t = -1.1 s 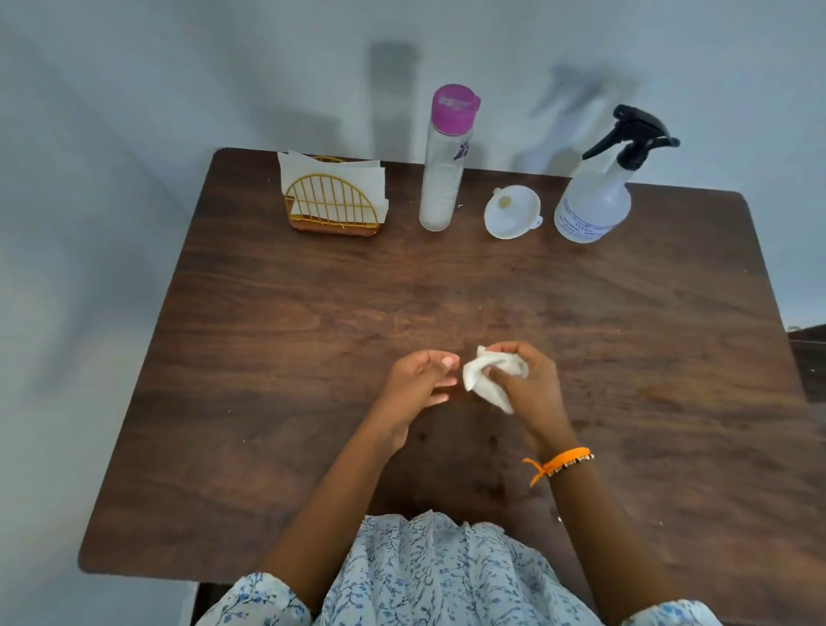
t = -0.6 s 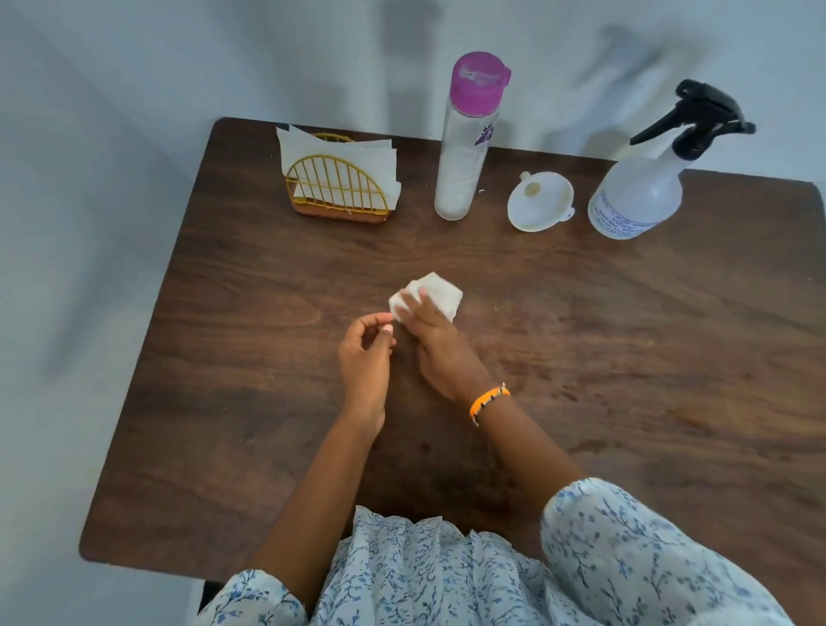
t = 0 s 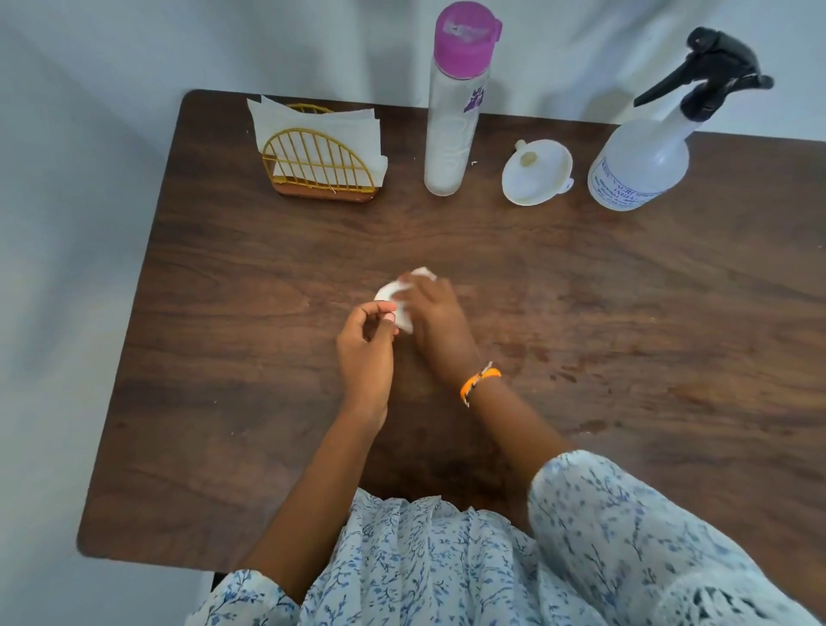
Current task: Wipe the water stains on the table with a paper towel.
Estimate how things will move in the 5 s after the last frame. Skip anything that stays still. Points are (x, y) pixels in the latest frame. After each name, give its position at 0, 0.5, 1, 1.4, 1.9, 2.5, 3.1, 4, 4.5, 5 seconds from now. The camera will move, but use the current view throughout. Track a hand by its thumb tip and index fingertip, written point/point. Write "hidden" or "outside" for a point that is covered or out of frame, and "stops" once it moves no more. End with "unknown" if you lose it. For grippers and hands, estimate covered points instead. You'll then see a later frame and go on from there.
crumpled white paper towel: (404, 297) (515, 311) (527, 268) (487, 324) (405, 350) (445, 352) (620, 273) (531, 286) (627, 235) (709, 312)
left hand: (388, 316)/(395, 306) (410, 324)/(420, 317) (395, 325)/(405, 317) (370, 316)/(378, 308) (359, 311)/(364, 301) (420, 321)/(427, 301) (563, 329)/(581, 317) (521, 311)/(532, 298) (519, 312)/(534, 299) (536, 326)/(555, 316)
right hand: (400, 307)/(390, 301) (527, 324)/(520, 304) (538, 284)/(535, 258) (503, 337)/(492, 322) (426, 362)/(408, 339) (453, 347)/(433, 333) (626, 297)/(625, 255) (545, 302)/(528, 270) (626, 260)/(628, 227) (713, 338)/(710, 301)

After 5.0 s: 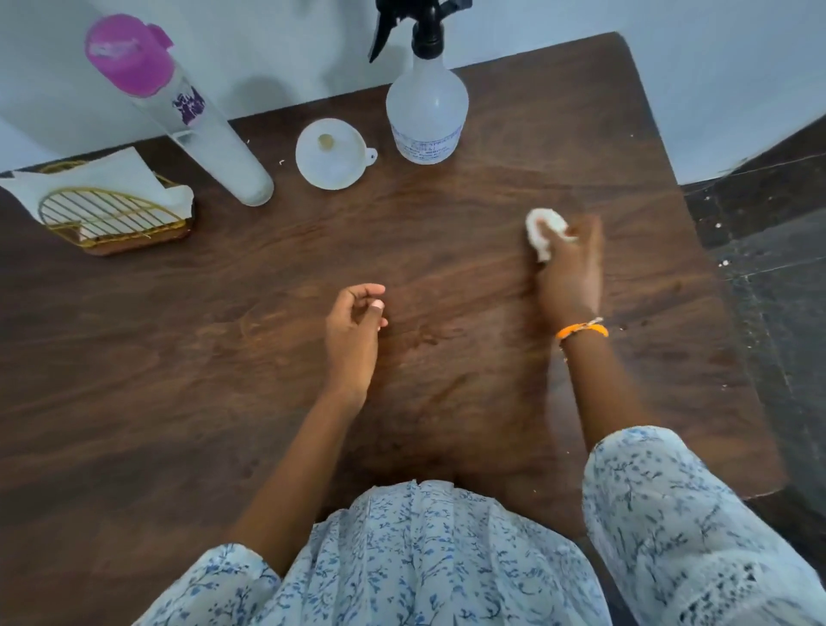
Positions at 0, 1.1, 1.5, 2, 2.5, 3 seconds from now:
crumpled white paper towel: (545, 232) (473, 355) (454, 423) (658, 346) (787, 236) (717, 227)
left hand: (375, 303)/(382, 289) (392, 387)/(409, 379) (383, 397)/(397, 384) (544, 365)/(565, 361) (782, 234)/(799, 228) (702, 228)/(707, 224)
right hand: (554, 256)/(543, 221) (484, 384)/(473, 347) (460, 437)/(446, 419) (627, 371)/(638, 328) (767, 241)/(757, 236) (711, 240)/(711, 233)

